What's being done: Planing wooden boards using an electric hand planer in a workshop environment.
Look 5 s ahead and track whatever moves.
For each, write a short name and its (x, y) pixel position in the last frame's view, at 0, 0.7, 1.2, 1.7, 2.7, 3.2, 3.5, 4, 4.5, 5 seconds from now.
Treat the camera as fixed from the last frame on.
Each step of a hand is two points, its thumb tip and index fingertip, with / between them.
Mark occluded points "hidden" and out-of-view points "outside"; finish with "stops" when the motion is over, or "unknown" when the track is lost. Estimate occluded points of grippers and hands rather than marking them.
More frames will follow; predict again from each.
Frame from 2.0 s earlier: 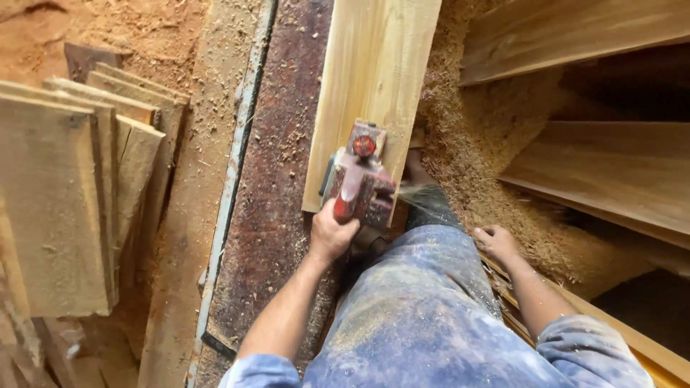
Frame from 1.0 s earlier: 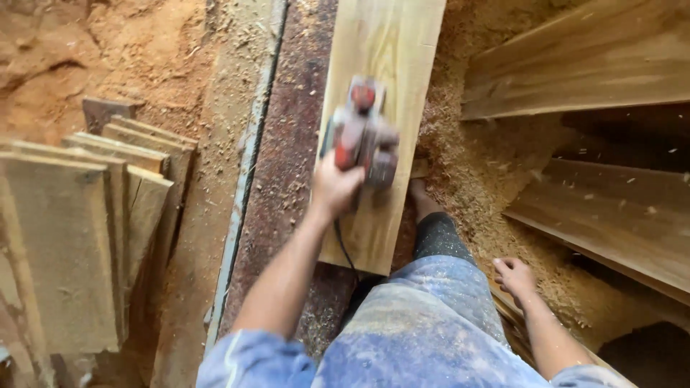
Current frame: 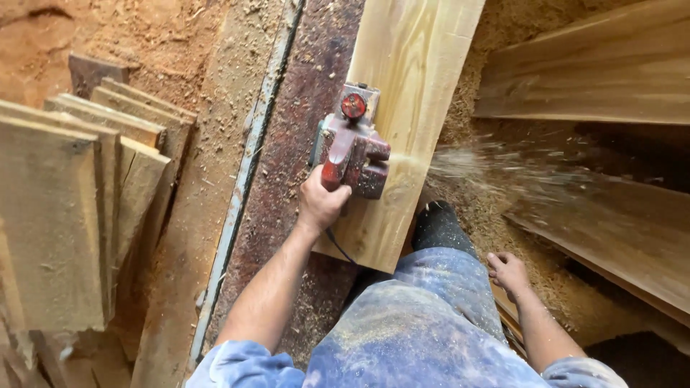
red electric hand planer: (349, 151) outside (348, 221) (340, 248) outside (407, 76) (377, 206) (354, 240) (421, 45) (433, 51)
left hand: (345, 186)/(336, 179) outside (346, 261)/(338, 245) (338, 293)/(329, 283) outside (407, 114)/(400, 103) (374, 246)/(368, 231) (350, 284)/(343, 274) (410, 85)/(403, 75) (437, 90)/(430, 72)
right hand: (488, 253)/(495, 255) (504, 250)/(504, 254) (474, 254)/(479, 256) (471, 261)/(478, 260) (502, 260)/(502, 264) (479, 263)/(483, 266) (470, 270)/(474, 272) (469, 270)/(473, 271) (488, 255)/(492, 259) (492, 260)/(493, 263)

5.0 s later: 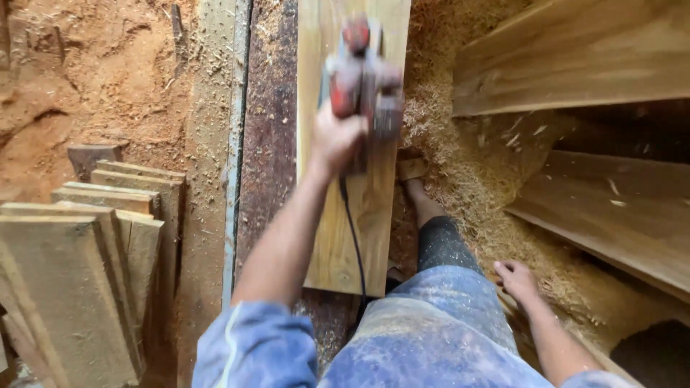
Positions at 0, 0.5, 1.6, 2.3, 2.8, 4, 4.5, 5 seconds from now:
red electric hand planer: (359, 84) (357, 293) (372, 255) (377, 170) outside (331, 196) outside (303, 240)
left hand: (371, 120)/(363, 102) (362, 335)/(353, 325) (377, 298)/(369, 278) (375, 210)/(365, 201) outside (310, 215)/(322, 230) outside (283, 262)/(303, 274)
right hand: (493, 262)/(497, 264) (470, 276)/(477, 274) (485, 280)/(491, 280) (485, 272)/(491, 273) (501, 280)/(503, 283) (486, 261)/(495, 261) (493, 251)/(496, 253) (420, 231)/(425, 227)

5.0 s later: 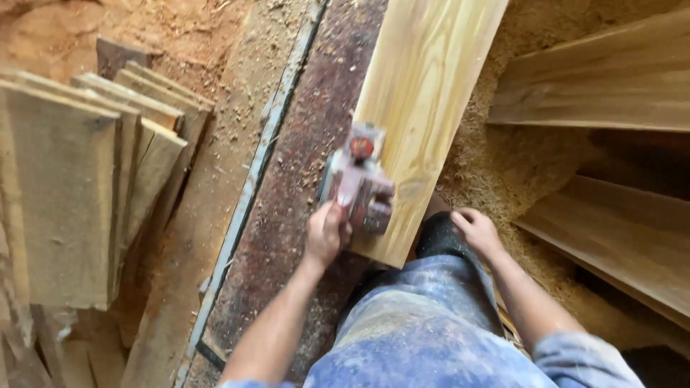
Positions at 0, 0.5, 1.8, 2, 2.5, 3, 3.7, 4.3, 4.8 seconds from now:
red electric hand planer: (357, 186) (330, 240) (379, 182) (350, 263) (375, 202) outside (370, 246) (390, 206) (511, 6)
pale smooth wooden board with knots: (415, 108) (411, 123) (413, 102) (411, 112) (410, 116) (407, 108) stops
left hand: (334, 202)/(346, 222) (313, 269)/(322, 278) (357, 200)/(360, 220) (331, 291)/(339, 300) (356, 220)/(360, 235) outside (350, 268)/(353, 283) (371, 224)/(370, 238) outside/(488, 18)
right hand: (454, 214)/(456, 213) (418, 202)/(423, 200) (416, 211)/(421, 210) (419, 211)/(424, 207) (418, 213)/(423, 209) (418, 219)/(420, 216) (433, 227)/(435, 224) (475, 278)/(484, 280) (502, 264)/(502, 265)

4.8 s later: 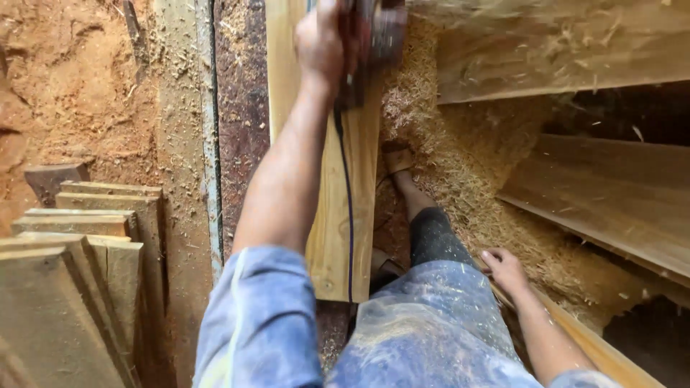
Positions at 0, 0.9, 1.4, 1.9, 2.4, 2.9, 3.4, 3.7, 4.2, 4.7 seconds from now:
red electric hand planer: (364, 32) (348, 314) (361, 162) (351, 267) (355, 220) outside (238, 283) (250, 355) (251, 357) (249, 371)
pale smooth wooden board with knots: (336, 140) (336, 140) (336, 140) (336, 140) (336, 140) (336, 140) (336, 140) (325, 175) (327, 284) (346, 256)
left hand: (327, 6)/(351, 47) (332, 349)/(343, 349) (333, 175)/(345, 196) (327, 294)/(338, 307) (329, 241)/(340, 259) outside (210, 304)/(241, 297) (228, 380)/(254, 361) (237, 378)/(260, 360) outside/(263, 376)
right hand: (482, 253)/(485, 251) (461, 272)/(468, 268) (474, 266)/(480, 265) (471, 273)/(477, 272) (473, 264)/(479, 263) (489, 238)/(491, 240) (396, 236)/(400, 232) (351, 274)/(356, 268) outside outside

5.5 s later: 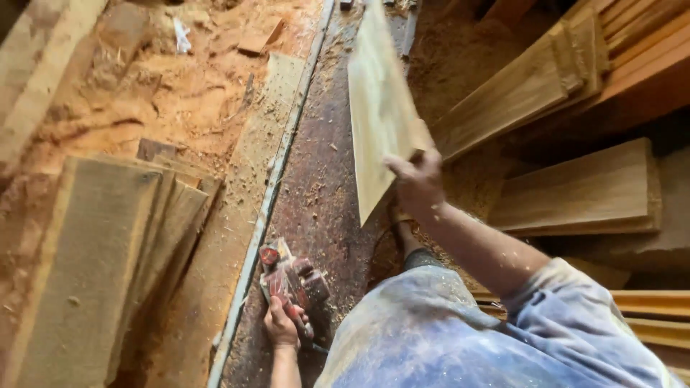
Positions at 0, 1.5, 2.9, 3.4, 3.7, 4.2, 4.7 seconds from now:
pale smooth wooden board with knots: (381, 113) (392, 112) (387, 112) (369, 96) (367, 101) (380, 143) (369, 136)
left hand: (273, 297)/(293, 301) (301, 298)/(292, 299) (298, 298)/(293, 301) (299, 298)/(295, 299) (299, 297)/(294, 300) (300, 295)/(296, 300) (300, 302)/(294, 296)
right hand: (390, 152)/(402, 126) (431, 139)/(428, 129) (429, 151)/(435, 137) (368, 143)/(393, 94) (361, 144)/(390, 98) (422, 197)/(404, 205) (388, 211)/(387, 227)

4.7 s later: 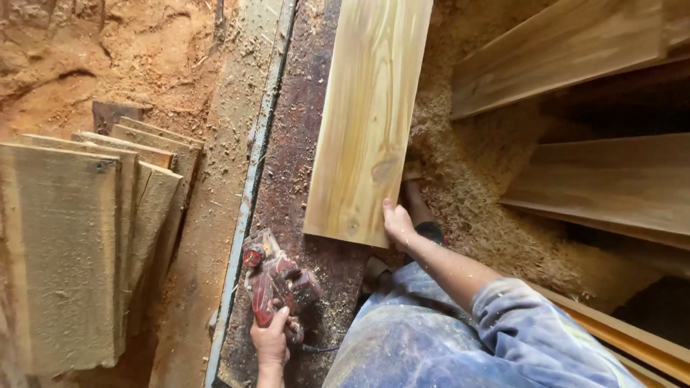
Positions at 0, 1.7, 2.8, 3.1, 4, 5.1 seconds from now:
red electric hand planer: (275, 280) (394, 243) (405, 68) (399, 114) (379, 172) (377, 208)
left hand: (287, 307)/(282, 299) (377, 285)/(382, 250) (407, 99)/(402, 93) (400, 147)/(392, 139) (382, 211)/(372, 204) (379, 252)/(372, 238)
right hand: (391, 197)/(389, 210) (488, 290)/(489, 291) (490, 245)/(495, 249) (490, 244)/(495, 248) (484, 237)/(488, 238) (462, 221)/(458, 223)

